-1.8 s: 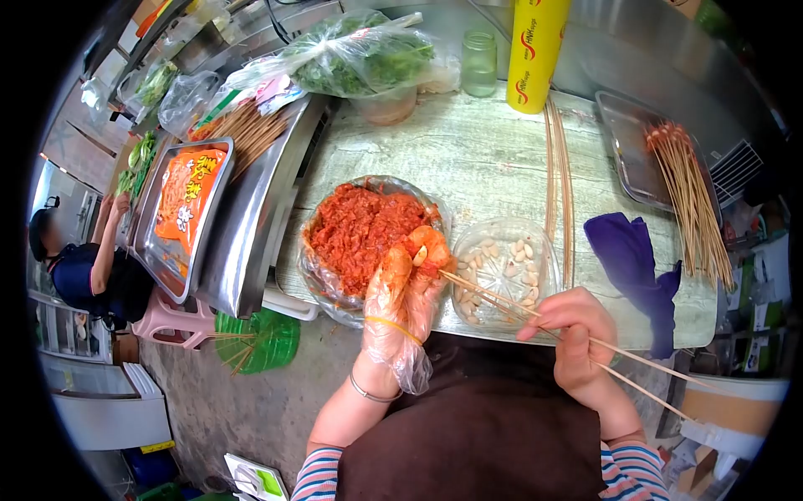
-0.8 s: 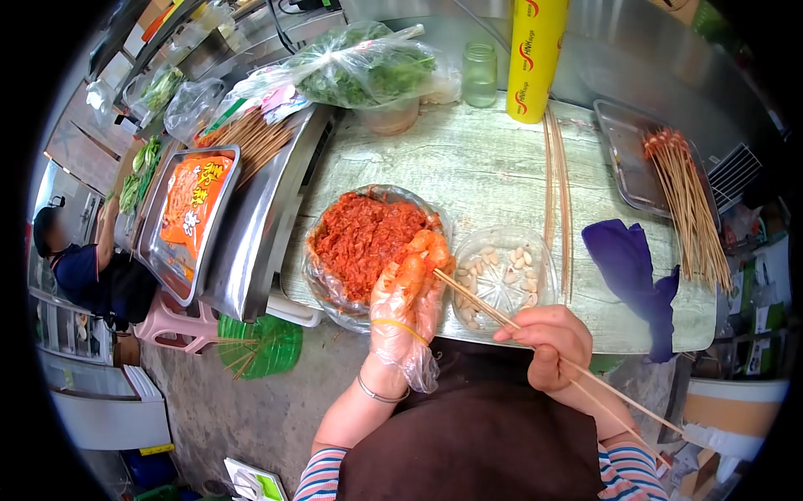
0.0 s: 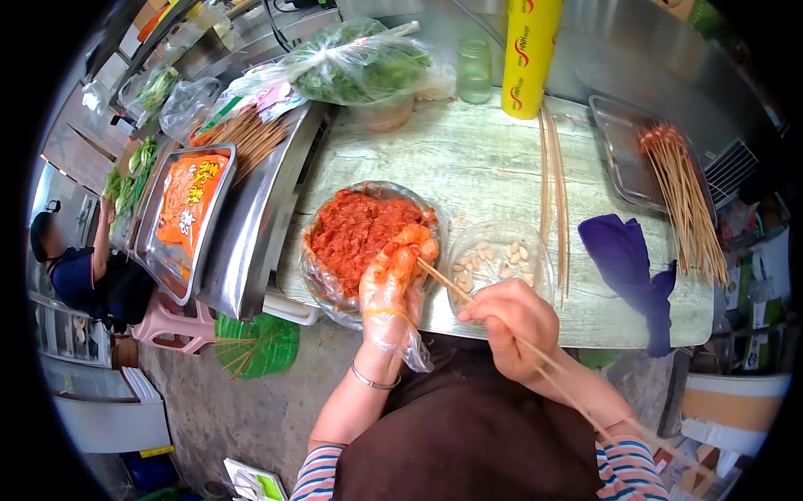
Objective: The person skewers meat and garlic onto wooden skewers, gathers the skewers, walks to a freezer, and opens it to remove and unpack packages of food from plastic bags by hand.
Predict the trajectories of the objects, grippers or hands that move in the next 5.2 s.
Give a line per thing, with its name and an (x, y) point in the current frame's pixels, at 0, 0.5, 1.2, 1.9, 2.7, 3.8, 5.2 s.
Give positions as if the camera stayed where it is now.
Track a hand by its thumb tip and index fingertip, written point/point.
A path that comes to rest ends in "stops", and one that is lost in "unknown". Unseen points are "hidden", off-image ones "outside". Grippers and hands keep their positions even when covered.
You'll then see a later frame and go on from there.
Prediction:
pair of wooden skewers: (547, 363) (542, 346) (511, 375) (680, 164) hidden hidden hidden
pair of wooden skewers: hidden hidden hidden hidden (555, 201) (605, 290) (630, 318)
left hand: (402, 257)/(408, 236) (393, 254)/(409, 232) (393, 257)/(395, 239) (352, 251)/(340, 224) (357, 248)/(355, 231) (311, 262)/(307, 243) (321, 244)/(322, 233)
right hand: (491, 316)/(478, 311) (501, 312)/(486, 309) (448, 315)/(439, 307) (708, 207)/(698, 189) (555, 192)/(559, 185) (588, 312)/(581, 322) (612, 326)/(595, 349)

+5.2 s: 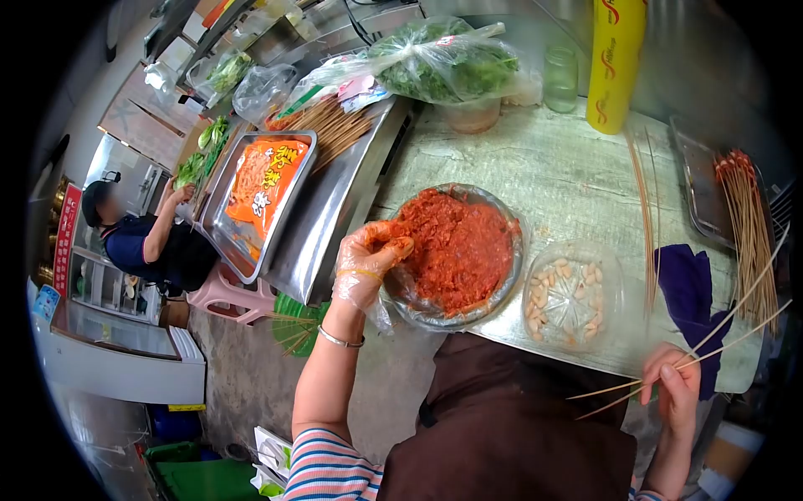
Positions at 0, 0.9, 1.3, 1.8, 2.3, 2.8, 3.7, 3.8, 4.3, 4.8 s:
pair of wooden skewers: (688, 358) (665, 335) (672, 320) (672, 312) (677, 293) (684, 294) (711, 335) (705, 339) (690, 341) (659, 377)
garlic clove: hidden hidden hidden hidden (551, 300) (566, 294) (554, 277) (550, 274) (541, 267) (535, 263)
left hand: (403, 242)/(405, 231) (412, 253)/(415, 240) (438, 265)/(442, 252) (446, 277)/(446, 258) (529, 313)/(527, 270) (561, 306)/(568, 286) (539, 279)/(550, 266) (539, 281)/(547, 266) (531, 278)/(535, 256) (525, 276)/(531, 255)
right hand: (670, 364)/(650, 384) (615, 309)/(612, 315) (594, 281)/(588, 281) (595, 293)/(584, 310) (688, 265)/(659, 283) (697, 265)/(668, 281) (712, 300)/(680, 308) (719, 314)/(685, 321) (698, 316)/(665, 319) (658, 351)/(630, 346)

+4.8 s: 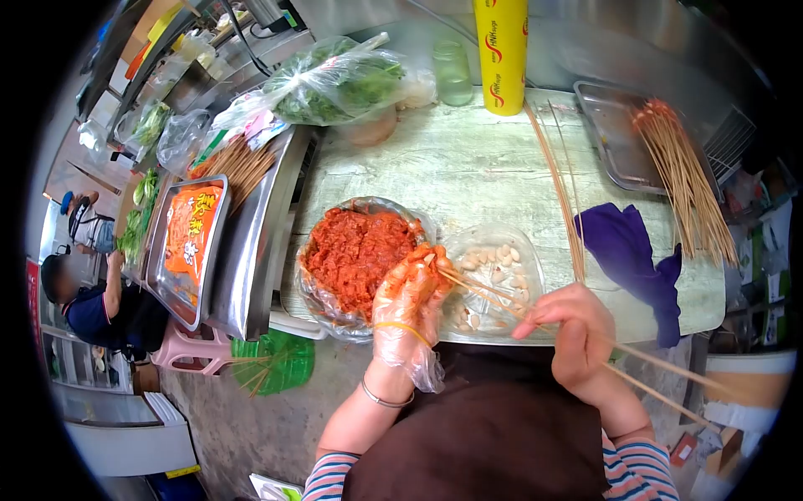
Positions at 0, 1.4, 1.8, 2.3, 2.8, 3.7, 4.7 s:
pair of wooden skewers: (583, 343) (456, 326) (442, 340) (445, 335) (450, 339) (576, 269) hidden
left hand: (420, 272)/(426, 251) (379, 273)/(373, 255) (378, 272)/(377, 252) (380, 271)/(379, 252) (378, 271)/(377, 251) (318, 276)/(308, 240) (330, 277)/(313, 256)
right hand: (571, 318)/(541, 318) (451, 318)/(442, 270) (424, 318)/(411, 283) (439, 324)/(419, 313) (424, 319)/(407, 301) (609, 283)/(586, 274) (701, 183)/(720, 184)

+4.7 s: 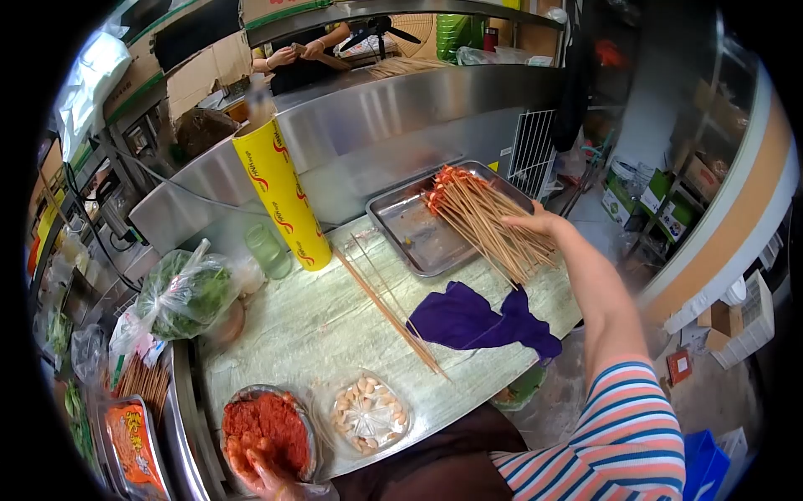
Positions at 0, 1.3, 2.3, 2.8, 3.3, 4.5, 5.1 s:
bundle of meat skewers: (489, 223) (481, 207) (456, 228) stops
left hand: (248, 456)/(230, 445) (253, 451)/(242, 442) (268, 457)/(252, 446) (251, 433)/(235, 421) (180, 416)/(178, 390) (213, 393)/(203, 377) (252, 391)/(213, 377)
right hand: (500, 217)/(527, 197) (500, 249)/(501, 242) (414, 338)/(398, 311) (375, 349)/(366, 324) (254, 462)/(245, 453) (237, 396)/(229, 388) (276, 401)/(243, 399)

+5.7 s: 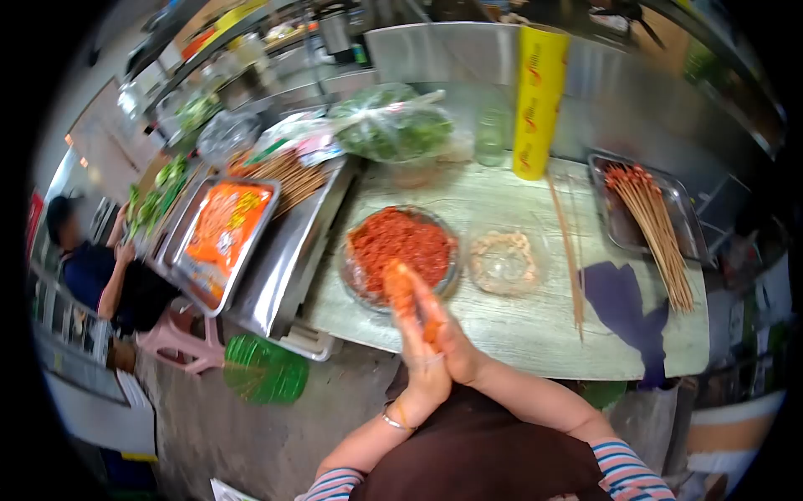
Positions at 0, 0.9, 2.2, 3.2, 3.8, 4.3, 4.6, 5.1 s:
bundle of meat skewers: (652, 232) (652, 232) (652, 232) (672, 216) (599, 244) (568, 242) (471, 212) (215, 209)
purple cloth: (627, 313) (627, 313) (649, 383) (646, 350) stops
left hand: (433, 326)/(406, 287) (380, 316)/(387, 287) (664, 404)/(665, 384) (545, 362)/(550, 341) (590, 298)/(571, 257) (565, 301)/(556, 282) (537, 292)/(534, 278) (297, 238)/(307, 244)
right hand: (443, 327)/(410, 269) (558, 363)/(551, 356) (664, 373)/(672, 364) (677, 287)/(684, 274) (516, 296)/(533, 265) (510, 317)/(525, 291) (508, 334)/(523, 307) (472, 194)/(465, 189)

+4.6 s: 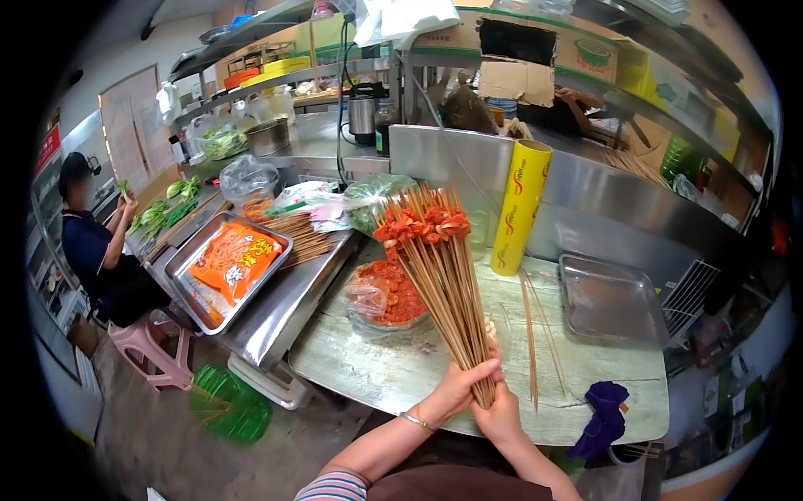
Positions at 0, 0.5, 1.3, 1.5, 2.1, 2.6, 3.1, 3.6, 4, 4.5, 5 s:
bundle of meat skewers: (449, 294) (272, 247) (294, 214) (297, 212) (307, 228) (296, 232) (319, 248) (335, 284) (340, 322) (397, 301) (441, 271)
yellow rubber band: hidden hidden hidden hidden hidden (406, 236) (479, 260) (479, 297) (479, 331) (478, 375) (467, 377)
plastic bag of leafy greens: (374, 200) (374, 200) (374, 200) (384, 205) (390, 212) (389, 211) (389, 211) (389, 211) (389, 211) (389, 211) hidden
left hand: (495, 358)/(494, 349) (343, 280)/(345, 286) (310, 240)/(319, 244) (311, 240)/(320, 244) (299, 242)/(301, 254) (302, 244)/(305, 255) (323, 253)/(316, 260) (334, 279)/(321, 284) (355, 316)/(355, 321) (428, 291)/(433, 303) (485, 338)/(478, 341)
right hand: (469, 396)/(484, 375) (451, 279)/(447, 275) (401, 232)/(400, 231) (399, 237)/(402, 239) (413, 254)/(417, 251) (412, 231)/(412, 230) (490, 269)/(488, 268) (524, 375)/(519, 378) (572, 449)/(554, 456) (473, 398)/(484, 355) (499, 392)/(504, 344)

